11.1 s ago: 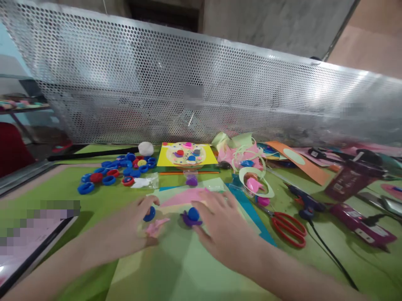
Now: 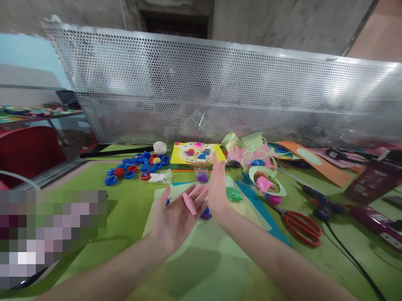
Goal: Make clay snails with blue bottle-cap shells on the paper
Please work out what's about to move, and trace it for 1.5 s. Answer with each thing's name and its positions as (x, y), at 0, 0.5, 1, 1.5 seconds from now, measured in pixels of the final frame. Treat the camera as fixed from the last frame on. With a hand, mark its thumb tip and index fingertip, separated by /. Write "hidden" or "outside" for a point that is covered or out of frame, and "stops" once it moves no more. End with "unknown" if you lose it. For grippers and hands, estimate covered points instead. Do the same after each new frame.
left hand: (178, 183)/(196, 185) (185, 186)/(196, 176) (191, 188)/(200, 178) (196, 212)/(205, 185)

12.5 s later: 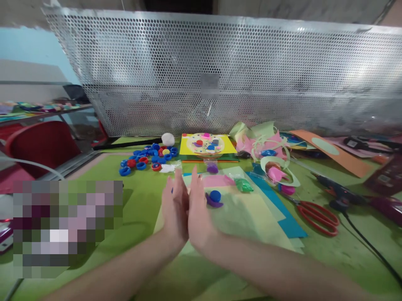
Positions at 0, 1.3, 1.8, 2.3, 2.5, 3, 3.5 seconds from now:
pink clay piece: hidden (205, 204) (213, 177) (206, 178) (206, 178) (203, 183) (200, 186)
left hand: (173, 176)/(185, 168) (187, 177)/(210, 185) (218, 182)/(215, 178) (214, 176)/(209, 176) (210, 172)/(209, 177) (209, 170)/(208, 181) (210, 169)/(209, 190)
right hand: (190, 181)/(193, 163) (202, 200)/(194, 189) (215, 175)/(213, 171) (210, 181)/(207, 176) (209, 181)/(205, 176) (205, 193)/(203, 172) (203, 198)/(201, 174)

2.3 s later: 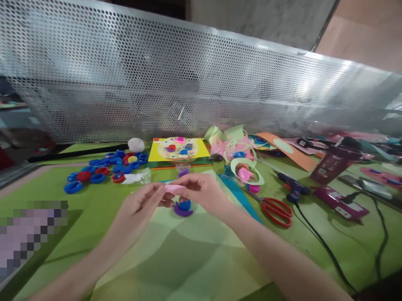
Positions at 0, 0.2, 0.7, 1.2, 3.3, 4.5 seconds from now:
pink clay piece: (174, 189) (174, 189) (170, 195) (166, 198) (133, 254) (133, 254)
left hand: (175, 189)/(174, 188) (170, 185)/(173, 189) (170, 182)/(171, 194) (172, 180)/(169, 205) (138, 209)/(136, 197) unknown
right hand: (171, 194)/(170, 188) (171, 194)/(169, 188) (168, 207)/(168, 184) (163, 215)/(164, 186) (258, 184)/(259, 189) (187, 247)/(186, 199)

